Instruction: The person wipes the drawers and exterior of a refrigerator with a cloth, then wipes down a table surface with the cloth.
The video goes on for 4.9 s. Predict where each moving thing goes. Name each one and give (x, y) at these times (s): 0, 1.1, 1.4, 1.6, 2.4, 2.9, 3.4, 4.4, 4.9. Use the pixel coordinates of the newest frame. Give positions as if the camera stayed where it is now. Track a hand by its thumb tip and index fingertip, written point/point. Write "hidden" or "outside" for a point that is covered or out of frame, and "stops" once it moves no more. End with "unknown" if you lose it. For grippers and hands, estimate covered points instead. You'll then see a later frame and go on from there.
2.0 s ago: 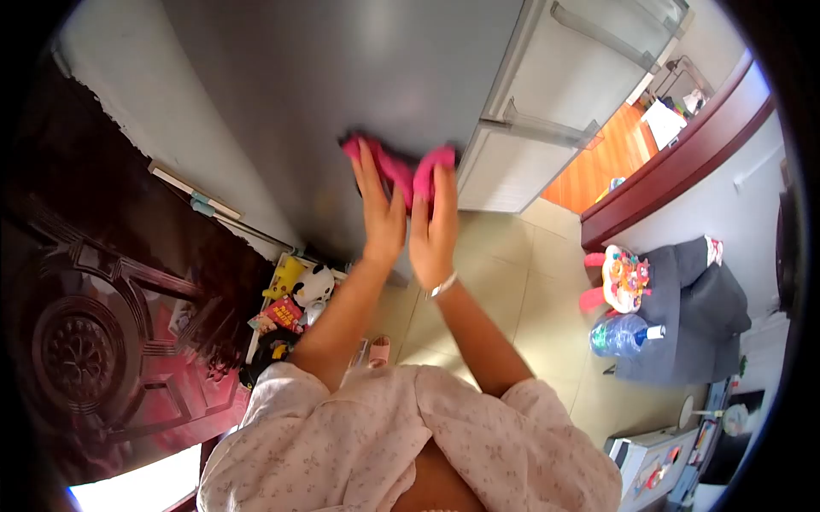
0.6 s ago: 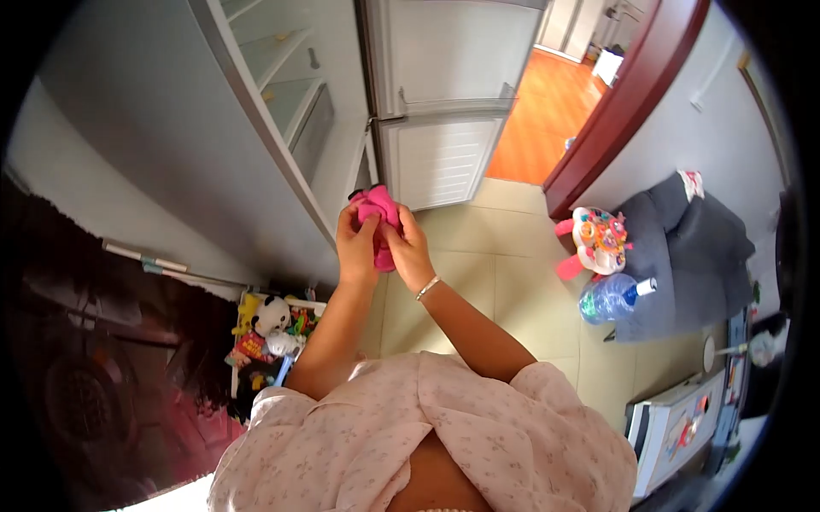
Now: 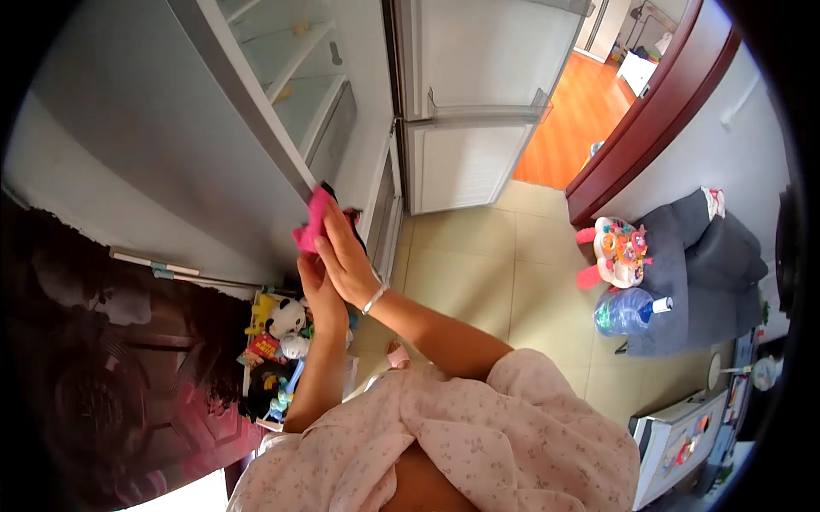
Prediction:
pink cleaning cloth: (315, 220) (353, 190) (349, 208) (352, 204) (380, 177) (389, 205) (375, 196) (349, 179) (349, 177)
large refrigerator door with clear racks: (484, 54) (484, 54) (484, 54) (508, 13) (520, 20) (533, 35) (540, 33) (552, 37) (555, 34)
left hand: (333, 250)/(321, 236) (337, 197)/(327, 189) (326, 208)/(317, 204) (329, 201)/(314, 199) (356, 170)/(342, 168) (356, 174)/(339, 177) (330, 166)/(301, 152) (317, 151)/(313, 147) (317, 149)/(315, 146)
right hand: (318, 236)/(323, 198) (398, 178)/(384, 151) (524, 60)/(525, 45) (581, 30)/(587, 27) (606, 58)/(615, 49) (612, 120)/(638, 95) (592, 141)/(631, 109) (608, 127)/(632, 98) (608, 120)/(633, 99)

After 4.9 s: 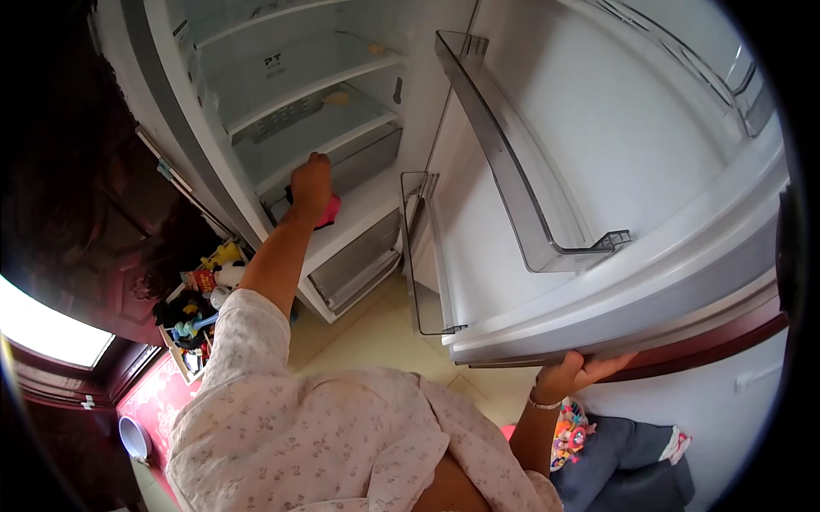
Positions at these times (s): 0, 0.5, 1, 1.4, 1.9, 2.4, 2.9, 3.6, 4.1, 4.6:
pink cleaning cloth: (329, 211) (332, 216) (336, 220) (348, 262) (278, 342) (258, 361) (307, 385) (401, 394) (401, 396) (387, 412)
large refrigerator door with clear racks: (596, 205) (596, 210) (593, 210) (582, 217) (476, 207) (405, 213) (354, 211) stops
small freezer door with ribbed lining: (469, 270) (469, 270) (469, 270) (469, 270) (469, 270) (469, 270) (469, 270) (488, 259) (484, 261) (451, 287)
clear refrigerator drawer: (346, 169) (344, 170) (350, 176) (345, 188) (345, 188) (345, 188) hidden hidden hidden hidden
left hand: (320, 169)/(320, 165) (326, 171)/(325, 169) (337, 178)/(331, 176) (347, 220)/(347, 210) (282, 300)/(281, 291) (260, 323)/(260, 315) (316, 353)/(316, 346) (395, 360)/(389, 351) (392, 365)/(388, 360) (382, 383)/(380, 376)
right hand: (577, 347)/(639, 336) (583, 349)/(639, 335) (571, 353)/(635, 338) (531, 366)/(606, 351) (400, 344)/(489, 326) (339, 348)/(399, 320) (406, 337)/(418, 307) (538, 247)/(548, 234) (523, 274)/(535, 256) (481, 327)/(489, 308)

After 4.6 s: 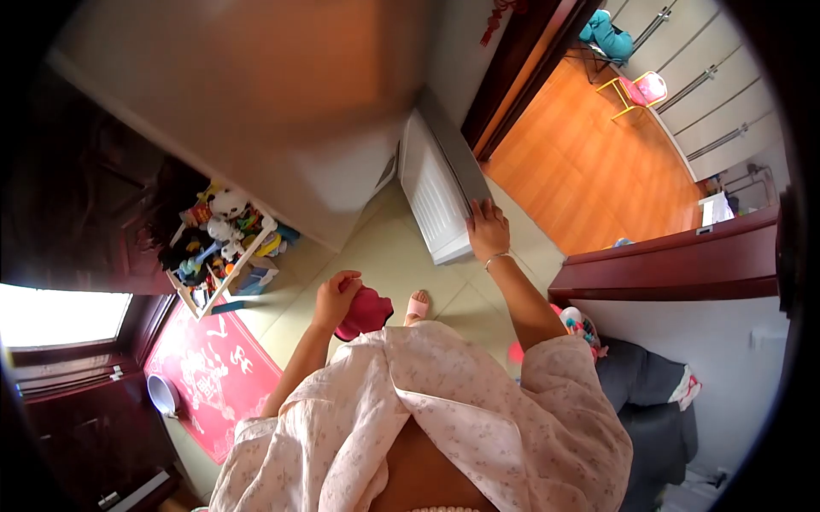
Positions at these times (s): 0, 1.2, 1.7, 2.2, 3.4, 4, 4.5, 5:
pink cleaning cloth: (365, 312) (304, 370) (338, 393) (356, 491) outside outside outside outside
small freezer door with ribbed lining: (438, 179) (344, 245) (344, 245) hidden hidden hidden hidden hidden
left hand: (358, 279)/(357, 272) (276, 351)/(279, 344) (327, 402)/(320, 394) (349, 504)/(356, 502) outside outside outside outside
right hand: (470, 218)/(477, 198) (337, 329)/(331, 306) (317, 382)/(310, 383) (341, 483)/(335, 488) outside outside outside outside

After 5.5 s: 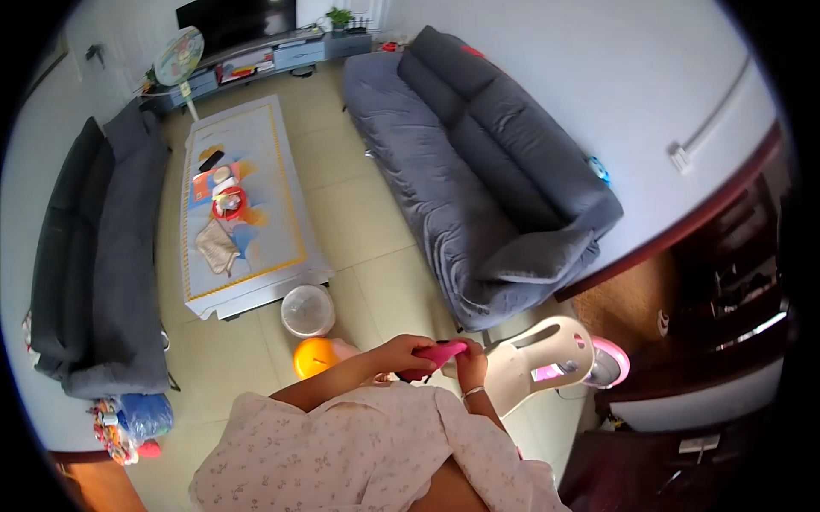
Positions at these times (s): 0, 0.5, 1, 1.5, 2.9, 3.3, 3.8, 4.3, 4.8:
pink cleaning cloth: (433, 358) (409, 238) (364, 148) (309, 111) (262, 120) (247, 140) (260, 132) (265, 131) (267, 130)
left hand: (434, 364)/(439, 353) (397, 249)/(395, 241) (355, 150)/(352, 152) (297, 116)/(294, 118) (261, 127)/(252, 130) (257, 134)/(246, 136) (272, 126)/(261, 128) stops
right hand: (456, 345)/(457, 337) (420, 232)/(414, 220) (374, 139)/(369, 130) (321, 99)/(318, 97) (259, 115)/(249, 113) (255, 136)/(245, 137) (270, 128)/(260, 128) (274, 128)/(264, 130) unknown

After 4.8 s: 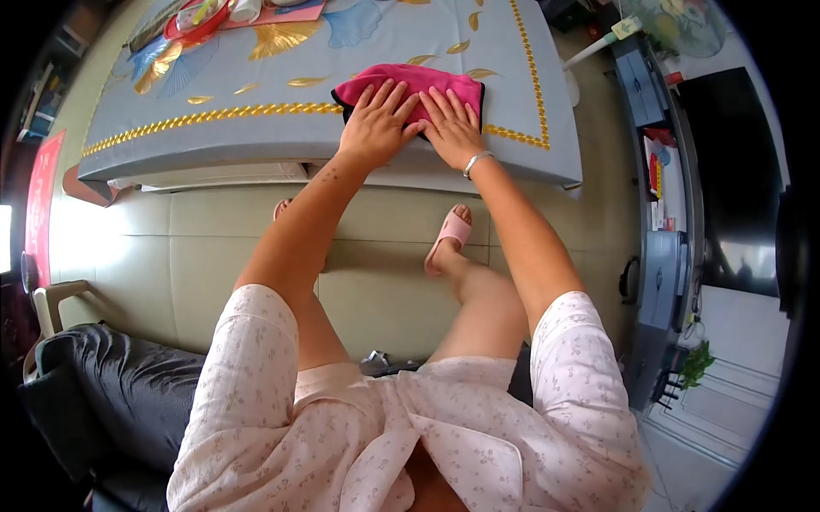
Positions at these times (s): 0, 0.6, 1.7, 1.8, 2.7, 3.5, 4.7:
black smartphone: outside outside (361, 22) (353, 41) (337, 48) (337, 48) (310, 48)
left hand: (424, 122)/(415, 88) (416, 117)/(412, 89) (416, 119)/(410, 93) (417, 118)/(411, 92) (353, 82)/(321, 52) (348, 76)/(315, 48) (350, 74)/(351, 66)

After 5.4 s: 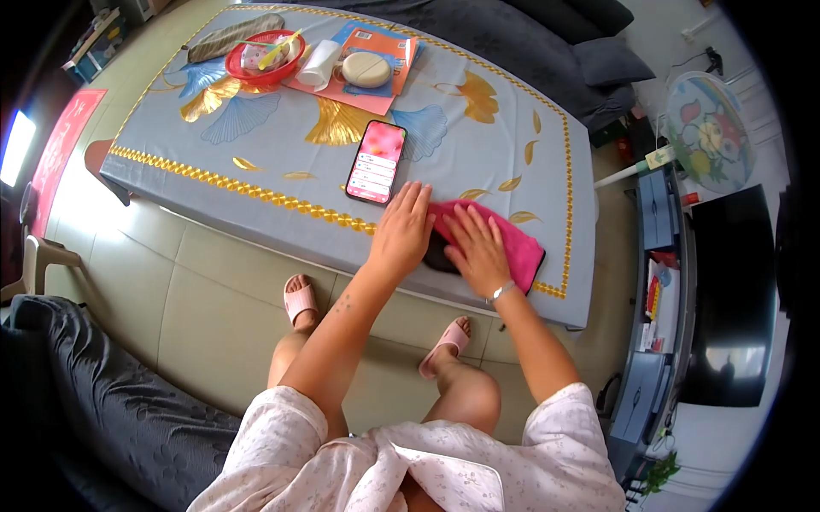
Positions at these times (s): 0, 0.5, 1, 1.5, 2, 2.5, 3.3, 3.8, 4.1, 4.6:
pink cleaning cloth: (484, 243) (494, 200) (479, 229) (449, 255) (559, 255) (569, 283) (491, 248) (497, 159) (480, 217) (441, 259)
black smartphone: (377, 161) (377, 162) (318, 142) stops
left hand: (432, 213)/(425, 183) (438, 188)/(426, 160) (378, 170)/(360, 140) (378, 173)/(364, 142) (381, 174)/(367, 143) (377, 174)/(365, 144) (460, 267)/(473, 246) (478, 165)/(480, 139) (456, 236)/(466, 202) (386, 278)/(413, 246)
right hand: (448, 247)/(448, 214) (448, 187)/(458, 158) (434, 224)/(441, 190) (390, 261)/(396, 224) (535, 223)/(547, 210) (552, 269)/(559, 249) (480, 269)/(485, 243) (489, 164)/(493, 145) (472, 242)/(478, 214) (435, 284)/(425, 257)

